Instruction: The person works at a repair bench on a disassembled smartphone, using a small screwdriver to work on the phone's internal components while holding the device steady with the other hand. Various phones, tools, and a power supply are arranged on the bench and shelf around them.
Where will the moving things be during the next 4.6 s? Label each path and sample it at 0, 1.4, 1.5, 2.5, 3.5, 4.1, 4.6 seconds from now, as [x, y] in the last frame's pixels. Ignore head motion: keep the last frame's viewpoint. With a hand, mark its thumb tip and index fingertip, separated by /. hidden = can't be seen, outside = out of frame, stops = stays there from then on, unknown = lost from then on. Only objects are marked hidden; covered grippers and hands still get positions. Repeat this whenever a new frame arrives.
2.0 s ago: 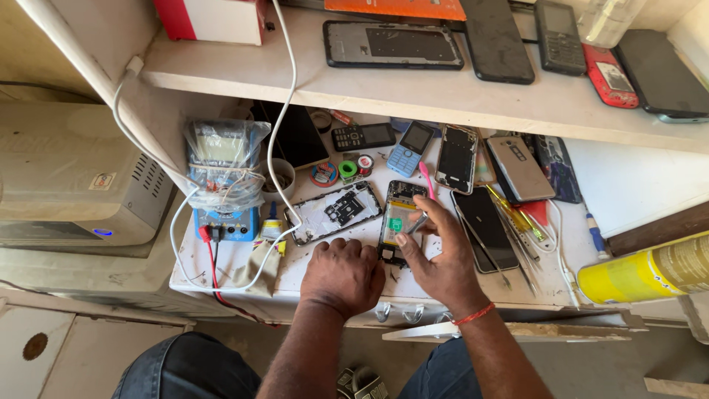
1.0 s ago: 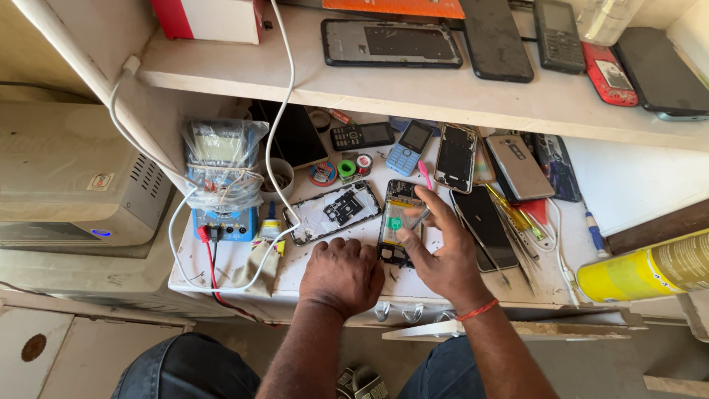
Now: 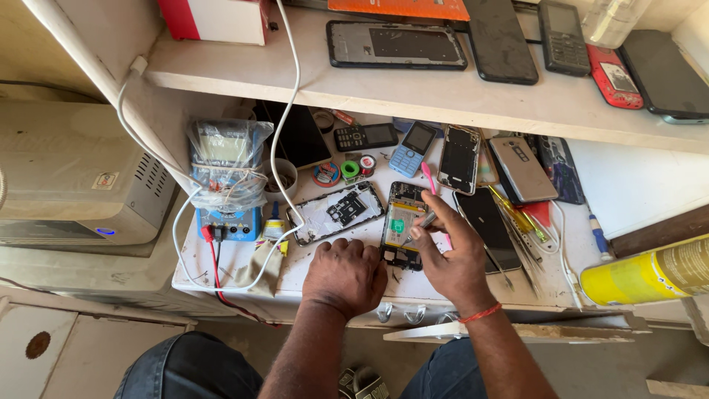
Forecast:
small silver screwdriver: [422, 224] [409, 243] [405, 246] [429, 237] [444, 255] [464, 279] [468, 295]
right hand: [412, 231]/[425, 191] [401, 249]/[399, 239] [403, 252]/[397, 243] [430, 245]/[430, 231] [433, 263]/[433, 253] [444, 262]/[424, 259] [451, 259]/[423, 261]

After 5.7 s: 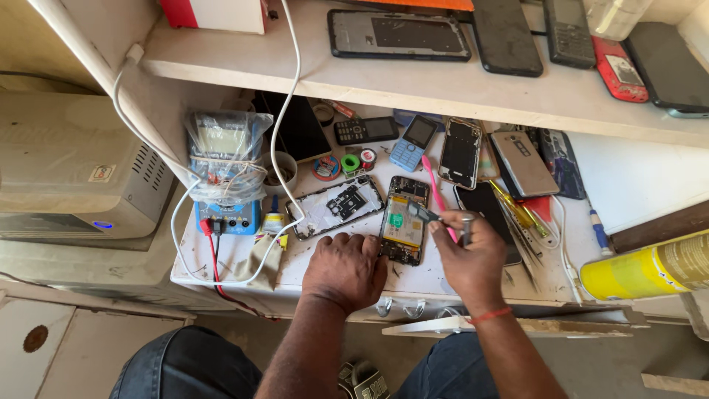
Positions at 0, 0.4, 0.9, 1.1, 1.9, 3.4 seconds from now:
small silver screwdriver: [466, 232] [441, 237] [481, 220] [466, 221] [456, 220] [456, 220]
small black phone speaker module: [422, 212] [405, 208] stops
left hand: [382, 260]/[368, 249] [381, 261]/[367, 250] [380, 260]/[366, 248] [378, 260]/[366, 249] [380, 260]/[368, 247] [360, 267]/[356, 247]
right hand: [432, 225]/[440, 216] [432, 229]/[427, 211] [483, 233]/[482, 210] [464, 229]/[463, 213] [418, 285]/[422, 258] [403, 270]/[409, 241]

